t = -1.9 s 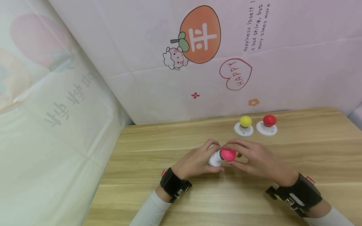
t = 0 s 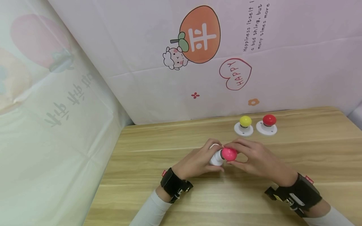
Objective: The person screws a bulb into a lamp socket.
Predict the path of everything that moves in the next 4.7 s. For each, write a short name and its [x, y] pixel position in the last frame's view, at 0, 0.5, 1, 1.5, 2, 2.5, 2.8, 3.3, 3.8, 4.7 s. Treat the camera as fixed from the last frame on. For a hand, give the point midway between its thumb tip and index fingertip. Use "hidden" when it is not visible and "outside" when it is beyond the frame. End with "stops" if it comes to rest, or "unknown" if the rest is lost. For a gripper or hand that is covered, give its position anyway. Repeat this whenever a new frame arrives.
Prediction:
pink light bulb: [228, 154] [228, 151] [228, 147] [230, 139] [230, 134] [228, 131] [228, 130] [225, 127] [224, 126] [223, 125]
white lamp socket: [217, 158] [217, 156] [221, 153] [224, 146] [225, 143] [224, 139] [224, 138] [221, 136] stops
left hand: [228, 160] [228, 156] [224, 152] [222, 149] stops
right hand: [229, 158] [228, 152] [230, 148] [232, 141] [230, 136] [229, 132] [228, 131] [226, 128] [225, 127] [223, 125]

